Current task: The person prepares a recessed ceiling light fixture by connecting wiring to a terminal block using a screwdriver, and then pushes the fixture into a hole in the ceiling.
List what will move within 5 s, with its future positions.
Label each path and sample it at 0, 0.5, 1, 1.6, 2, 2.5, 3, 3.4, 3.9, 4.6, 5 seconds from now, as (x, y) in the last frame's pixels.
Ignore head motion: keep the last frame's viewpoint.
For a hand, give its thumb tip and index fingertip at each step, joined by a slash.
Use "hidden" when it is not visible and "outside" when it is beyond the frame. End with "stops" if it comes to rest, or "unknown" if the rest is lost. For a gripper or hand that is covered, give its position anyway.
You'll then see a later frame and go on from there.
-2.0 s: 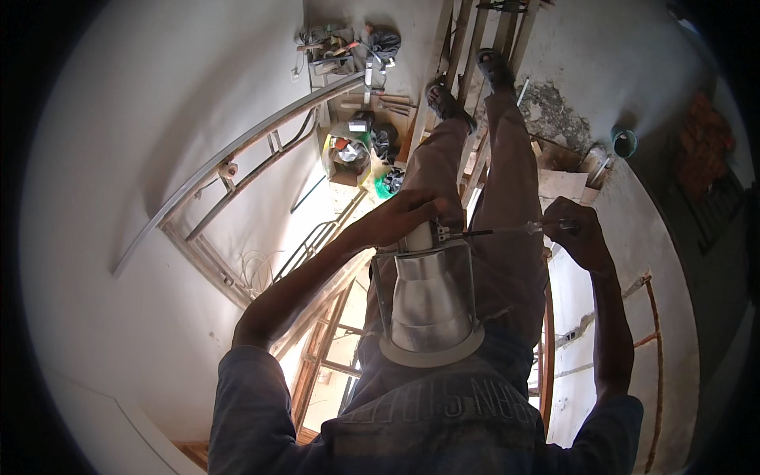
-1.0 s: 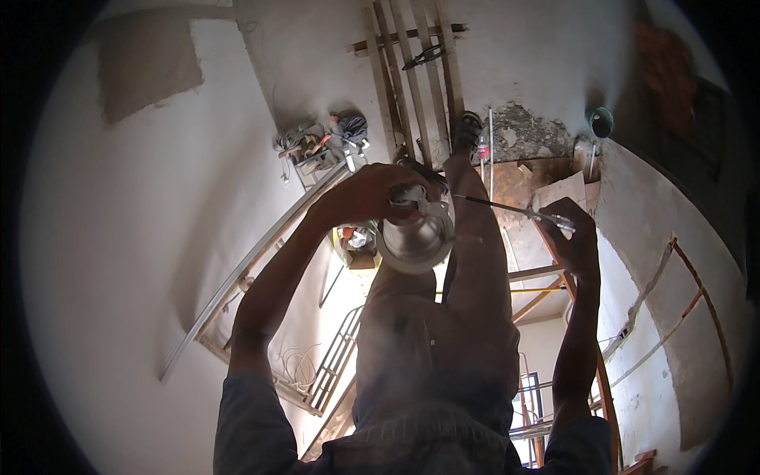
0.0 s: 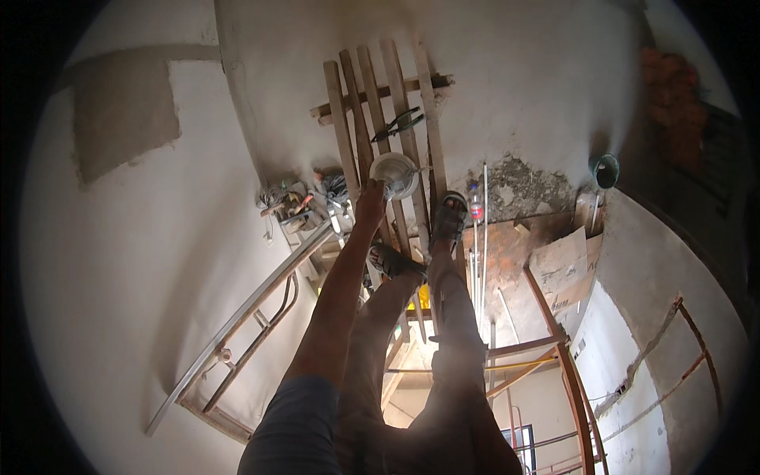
silver recessed light fixture: (393, 177) (400, 193) stops
left hand: (385, 200)/(383, 182) (372, 279)/(364, 269) (248, 360)/(253, 349) unknown
right hand: (459, 372)/(458, 367) (444, 341)/(441, 334) (382, 308)/(371, 294) unknown

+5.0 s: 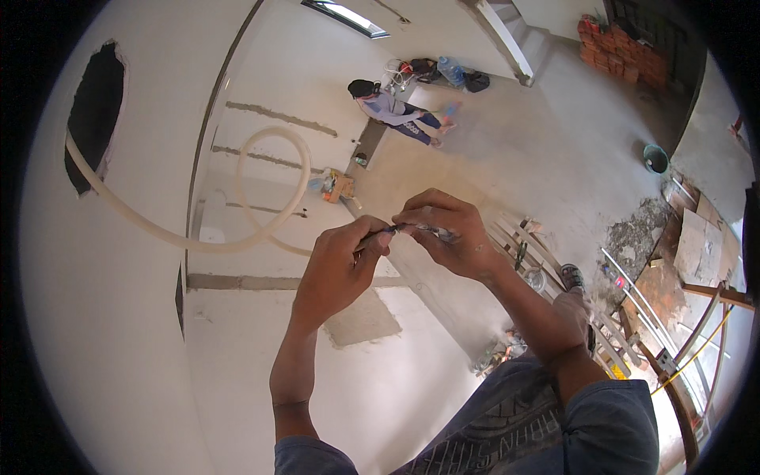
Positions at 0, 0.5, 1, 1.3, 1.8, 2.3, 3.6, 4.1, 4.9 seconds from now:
clear-handled screwdriver: (430, 230) (421, 322) (446, 271) (411, 372) (392, 325) (498, 276) (409, 377) (507, 263) (582, 321)
white electrical cable: (289, 211) (293, 237) (297, 247) (283, 247) (270, 259) (267, 238) (299, 254) (279, 274) (272, 180)
left hand: (386, 232)/(384, 233) (400, 284)/(394, 290) (411, 334)/(408, 330) (384, 320)/(379, 322) (377, 359)/(375, 360) (344, 290)/(338, 306) (402, 372)/(395, 363) (350, 359)/(350, 347) (342, 242)/(349, 219)
right hand: (412, 233)/(400, 218) (429, 293)/(424, 287) (440, 334)/(450, 348) (418, 338)/(409, 320) (397, 359)/(407, 364) (499, 290)/(488, 281) (425, 365)/(415, 346) (503, 283)/(503, 280) (575, 304)/(573, 289)

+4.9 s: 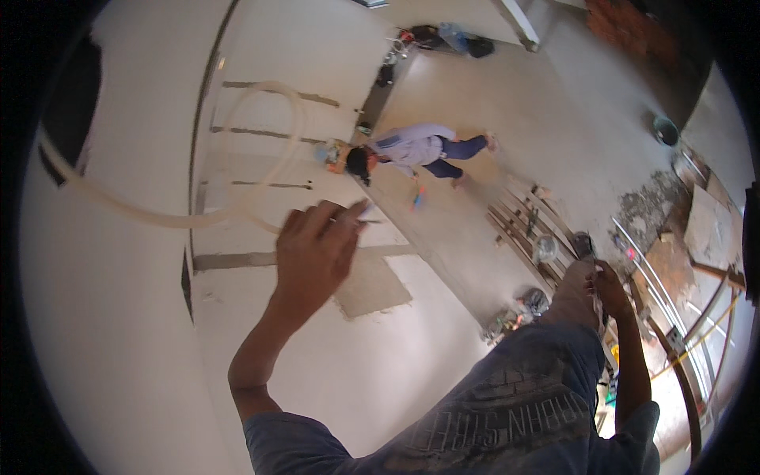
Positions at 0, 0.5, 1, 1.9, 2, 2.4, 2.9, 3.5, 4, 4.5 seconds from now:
clear-handled screwdriver: (597, 297) (630, 296) hidden hidden hidden hidden hidden hidden hidden hidden
white electrical cable: (275, 172) (294, 172) (240, 181) (240, 181) (240, 181) (240, 181) (240, 181) (240, 181) (240, 181) hidden
dark-handled pliers: (532, 221) (532, 221) (532, 221) (532, 221) (532, 221) (532, 221) (526, 215) (530, 250) (543, 278) (516, 291)
left hand: (356, 229)/(362, 205) (337, 208)/(315, 180) (499, 312)/(509, 284) (522, 291)/(520, 294) (516, 284)/(515, 287) (526, 243)/(523, 245) (527, 229)/(520, 220) (536, 264)/(528, 266) (547, 296)/(540, 298) (516, 301)/(510, 298)
right hand: (591, 279)/(589, 264) (641, 302)/(642, 297) (587, 286)/(584, 278) (612, 258)/(612, 253) (602, 254)/(602, 248) (633, 307)/(635, 311) (638, 336)/(638, 334) (636, 382)/(632, 381) (613, 349)/(616, 332) (618, 327)/(613, 325)

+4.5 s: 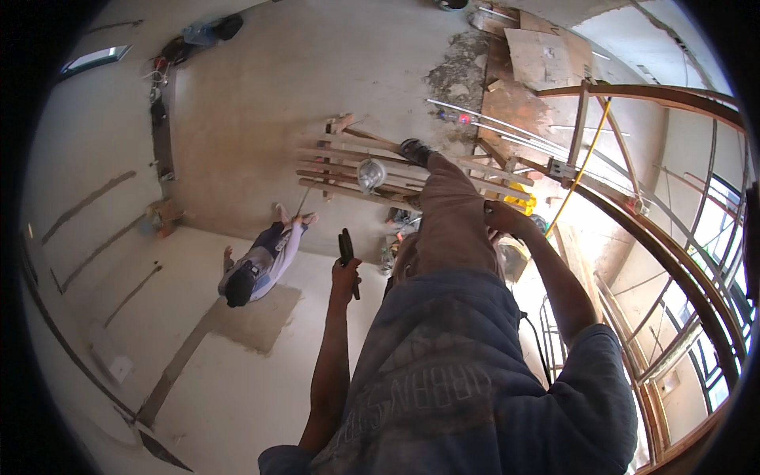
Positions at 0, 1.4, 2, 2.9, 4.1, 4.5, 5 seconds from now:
white electrical cable: hidden (102, 371) (106, 345) (113, 327) (119, 319) (122, 318) (119, 305)
dark-handled pliers: (348, 259) (277, 277) (256, 304) (254, 252) (180, 349) (175, 358) (177, 313)
left hand: (361, 258)/(355, 258) (160, 412)/(152, 409) (180, 370)/(172, 381) (177, 376)/(176, 371) (183, 359)/(179, 357) (182, 365)/(179, 364) (188, 323)/(181, 334)
right hand: (484, 219)/(478, 218) (312, 288)/(315, 260) (299, 304)/(305, 285) (305, 263)/(273, 213) (234, 323)/(212, 305) (230, 319)/(205, 312) (208, 296)/(211, 274)

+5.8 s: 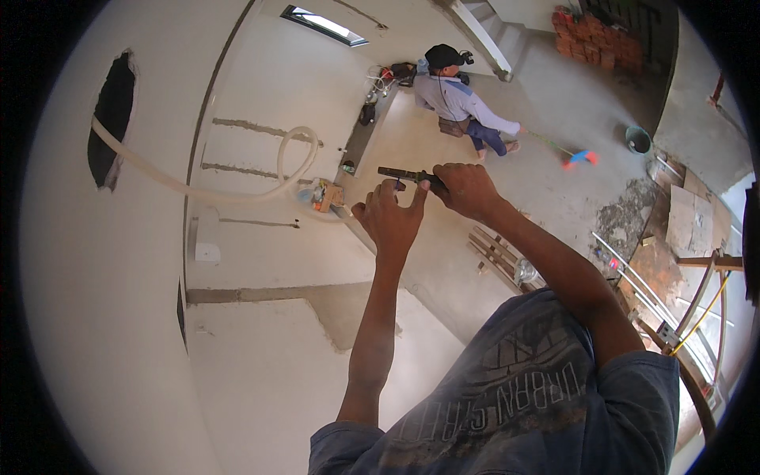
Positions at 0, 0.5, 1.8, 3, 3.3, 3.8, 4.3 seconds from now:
clear-handled screwdriver: hidden hidden hidden hidden hidden (644, 313) (619, 323)
white electrical cable: (297, 176) (299, 167) (283, 153) (349, 187) stops
dark-handled pliers: (416, 178) (416, 172) (623, 265) hidden hidden (472, 389) (487, 382)
left hand: (428, 186)/(400, 193) (426, 174)/(407, 185) (374, 198)/(366, 188) (478, 388)/(480, 389) (491, 362)/(494, 361) (486, 384)/(489, 386) (498, 377)/(501, 375)
right hand: (431, 187)/(443, 181) (432, 182)/(440, 179) (635, 248)/(625, 251) (604, 311)/(609, 311) (619, 302)/(621, 302) (656, 297)/(653, 301) (631, 279)/(624, 286)

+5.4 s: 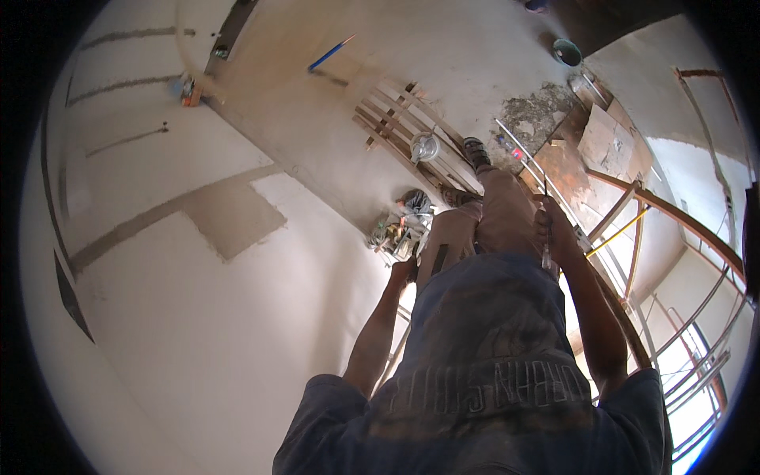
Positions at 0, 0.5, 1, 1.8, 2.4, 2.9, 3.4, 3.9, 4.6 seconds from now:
silver recessed light fixture: (424, 147) (424, 147) (420, 140) (544, 215) (484, 191) (418, 159) (468, 187) (507, 194) (479, 192)
clear-handled screwdriver: (546, 226) (489, 192) (490, 201) (516, 156) (502, 105) (436, 64) hidden hidden hidden
white electrical cable: (184, 53) (184, 53) (184, 53) (184, 53) (184, 53) outside outside outside outside
left hand: (413, 257)/(415, 268) (391, 206)/(387, 209) (412, 156)/(402, 146) (465, 182)/(490, 159) (319, 137)/(318, 123) (348, 64)/(340, 67) (420, 44)/(408, 42) (444, 44)/(435, 33) (429, 57)/(417, 43)
right hand: (546, 200)/(535, 200) (485, 187)/(481, 190) (481, 201)/(475, 205) (530, 193)/(483, 157) (487, 155)/(460, 130) (434, 114)/(410, 111) (477, 121)/(407, 100) (504, 122)/(416, 100) (491, 122)/(408, 99)

